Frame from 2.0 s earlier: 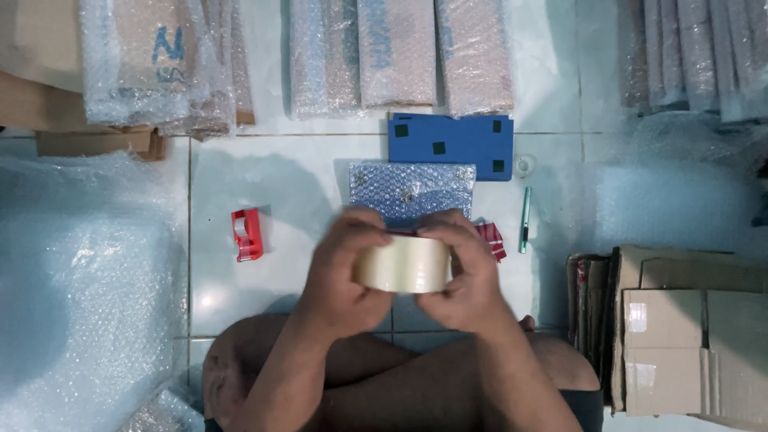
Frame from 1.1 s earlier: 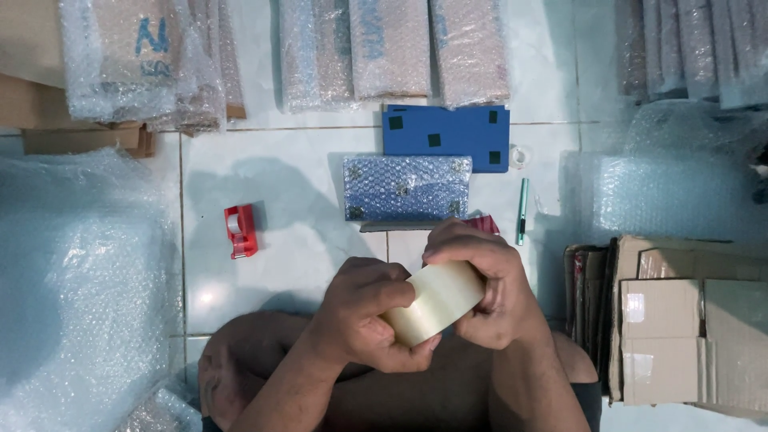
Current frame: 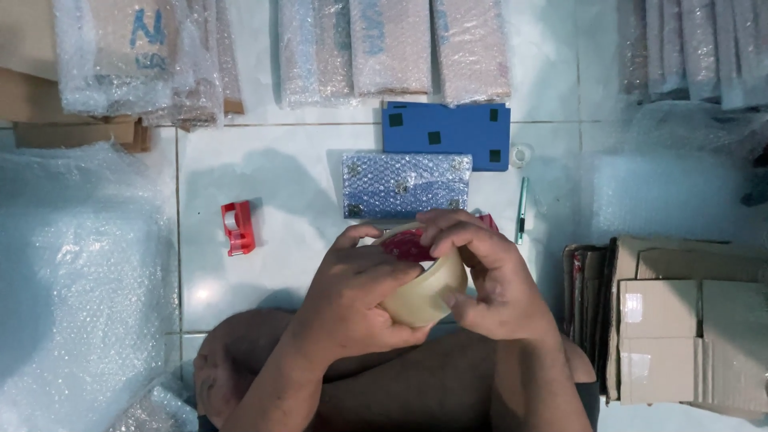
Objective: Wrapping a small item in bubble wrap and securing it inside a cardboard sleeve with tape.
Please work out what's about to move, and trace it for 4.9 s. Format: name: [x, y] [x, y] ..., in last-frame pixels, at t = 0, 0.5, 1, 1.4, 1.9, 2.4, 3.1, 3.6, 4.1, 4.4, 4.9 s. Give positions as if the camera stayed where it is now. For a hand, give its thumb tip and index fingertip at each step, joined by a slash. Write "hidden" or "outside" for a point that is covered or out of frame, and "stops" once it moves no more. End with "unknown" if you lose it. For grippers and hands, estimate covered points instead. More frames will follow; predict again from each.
roll of clear packing tape: [419, 276] [412, 278] [411, 281] [411, 284] [411, 290] [409, 292] [408, 292] [381, 241] [376, 242] [379, 244] [390, 238]
left hand: [424, 314]/[421, 270] [417, 314]/[422, 280] [417, 318]/[424, 278] [416, 320]/[419, 279] [413, 322]/[419, 278] [411, 327]/[419, 278] [407, 324]/[415, 271] [406, 273]/[394, 237] [405, 275]/[395, 237] [407, 275]/[398, 238] [415, 276]/[400, 237]
right hand: [448, 299]/[432, 258] [447, 303]/[437, 272] [453, 294]/[437, 273] [445, 302]/[438, 276] [451, 284]/[433, 273] [441, 294]/[436, 279] [434, 275]/[426, 264] [417, 252]/[425, 219] [419, 246]/[419, 215] [417, 245]/[419, 213] [437, 224]/[439, 222]

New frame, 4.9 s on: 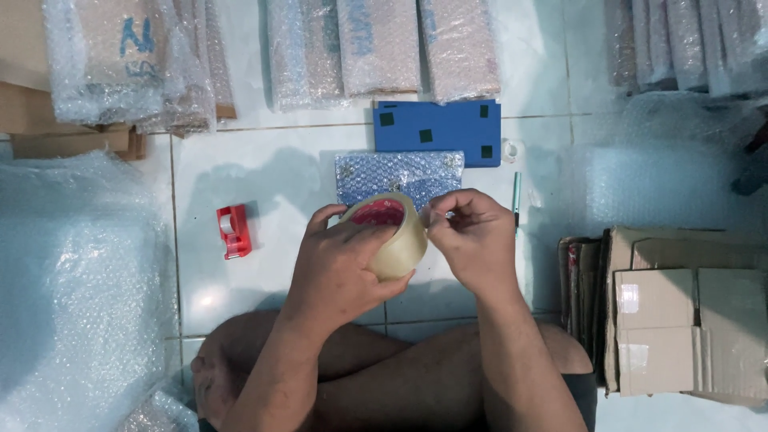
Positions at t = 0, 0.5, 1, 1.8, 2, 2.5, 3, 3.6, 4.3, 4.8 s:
roll of clear packing tape: [386, 234] [395, 266] [388, 220] [379, 204] [384, 204] [409, 229] [394, 211] [385, 212] [384, 216] [381, 227]
left hand: [412, 272]/[396, 232] [399, 275]/[394, 235] [383, 220]/[384, 226] [397, 227]/[396, 233] [405, 237]/[402, 234] [412, 262]/[416, 253] [402, 248]/[406, 234] [404, 247]/[399, 238] [406, 252]/[391, 263] [413, 259]/[389, 268]
right hand: [433, 219]/[436, 217] [406, 246]/[418, 236] [388, 244]/[410, 223] [385, 225]/[387, 212] [400, 220]/[397, 211] [429, 222]/[431, 229] [417, 231]/[419, 227] [416, 230]/[425, 222] [405, 246]/[404, 226] [407, 245]/[401, 239]

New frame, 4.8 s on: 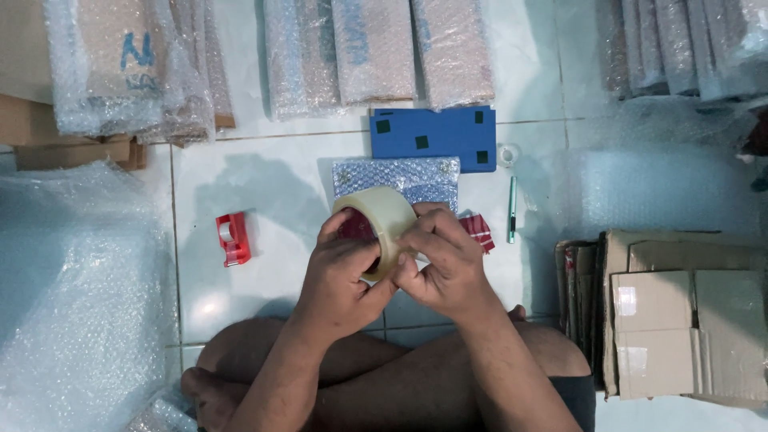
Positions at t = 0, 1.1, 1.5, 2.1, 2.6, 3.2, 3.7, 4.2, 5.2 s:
roll of clear packing tape: [374, 230] [370, 219] [374, 234] [374, 240] [375, 243] [366, 230] [355, 229] [361, 233] [390, 238]
left hand: [406, 261]/[384, 271] [393, 256]/[381, 263] [398, 264]/[389, 269] [394, 270]/[393, 269] [395, 271]/[395, 268] [380, 261]/[380, 255] [356, 256]/[359, 251] [365, 266]/[369, 256] [411, 279]/[407, 272]
right hand: [399, 247]/[393, 242] [393, 244]/[389, 236] [402, 250]/[393, 240] [405, 246]/[390, 242] [404, 249]/[391, 255] [400, 252]/[391, 253] [449, 215]/[440, 223] [391, 284]/[382, 285] [414, 274]/[415, 256]

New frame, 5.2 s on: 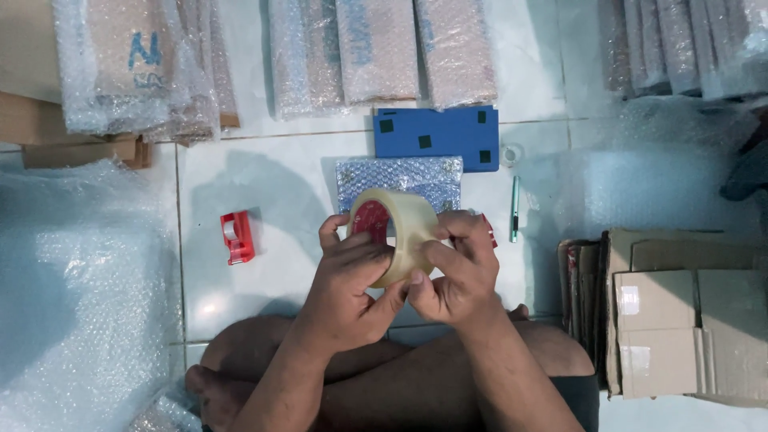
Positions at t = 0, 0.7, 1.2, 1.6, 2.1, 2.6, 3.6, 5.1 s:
roll of clear packing tape: [394, 236] [393, 243] [382, 228] [368, 223] [367, 223] [369, 224] [379, 240] [400, 245]
left hand: [414, 277]/[410, 270] [416, 280]/[408, 283] [399, 270]/[399, 259] [384, 266]/[381, 257] [384, 266]/[382, 256] [388, 260]/[383, 251] [390, 239]/[396, 230] [413, 257]/[405, 237]
right hand: [417, 272]/[419, 254] [429, 270]/[418, 261] [407, 257]/[408, 240] [402, 238]/[399, 231] [400, 247]/[403, 251] [403, 242]/[405, 249] [395, 238]/[395, 224] [426, 210]/[422, 214]

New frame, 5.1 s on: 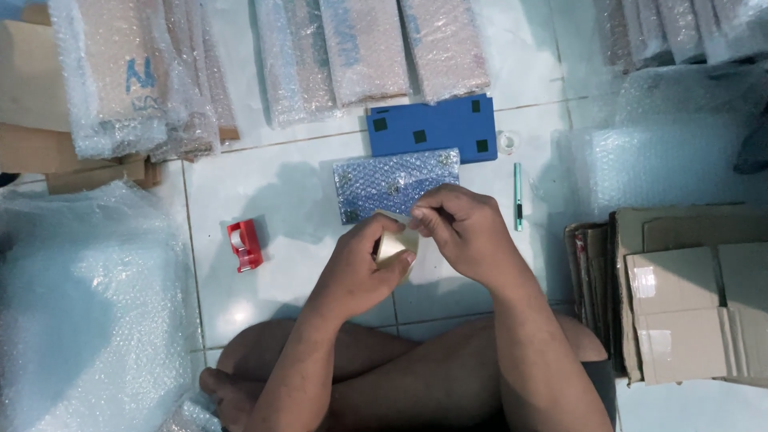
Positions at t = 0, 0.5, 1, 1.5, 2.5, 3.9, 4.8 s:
roll of clear packing tape: [395, 245] [402, 257] [395, 278] [379, 258] [350, 239] [355, 231] [369, 236]
teal utility knife: [518, 197] [518, 197] [518, 197] [507, 187] [372, 241] [362, 254] [461, 172]
left hand: [409, 256]/[401, 236] [420, 249]/[421, 240] [414, 238]/[420, 238] [357, 209]/[376, 201] [311, 209]/[335, 186] [317, 227]/[320, 188] [314, 231]/[322, 184]
right hand: [417, 208]/[414, 212] [412, 229]/[405, 229] [412, 220]/[414, 226] [510, 206]/[518, 198] [422, 254]/[410, 242] [404, 282]/[394, 266] [455, 206]/[454, 191]

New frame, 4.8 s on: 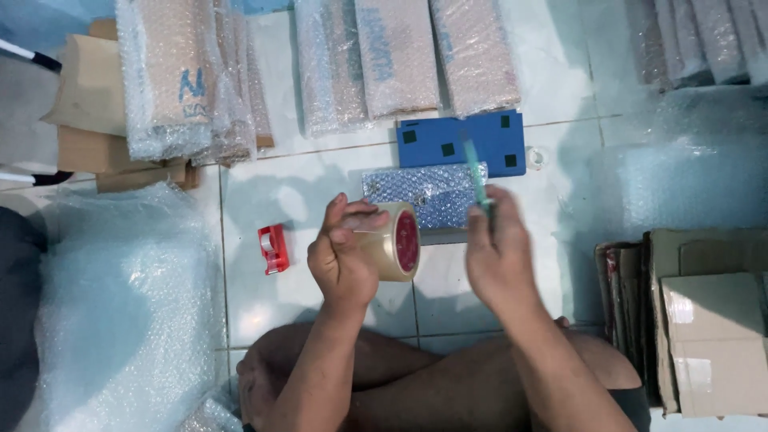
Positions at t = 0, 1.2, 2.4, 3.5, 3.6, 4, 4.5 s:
roll of clear packing tape: [386, 241] [394, 245] [408, 241] [458, 201] [458, 199] [469, 198] [487, 188]
teal utility knife: [478, 180] [555, 195] stops
left hand: [334, 234]/[343, 190] [344, 230]/[360, 192] [338, 209]/[335, 183] [382, 244]/[394, 240] [388, 273]/[384, 275] [388, 293]/[388, 300] [301, 296]/[303, 287]
right hand: [473, 215]/[472, 200] [437, 219]/[431, 207] [405, 231]/[405, 233] [467, 183]/[462, 188] [467, 182]/[462, 187] [477, 179]/[473, 179] [493, 168]/[491, 171]

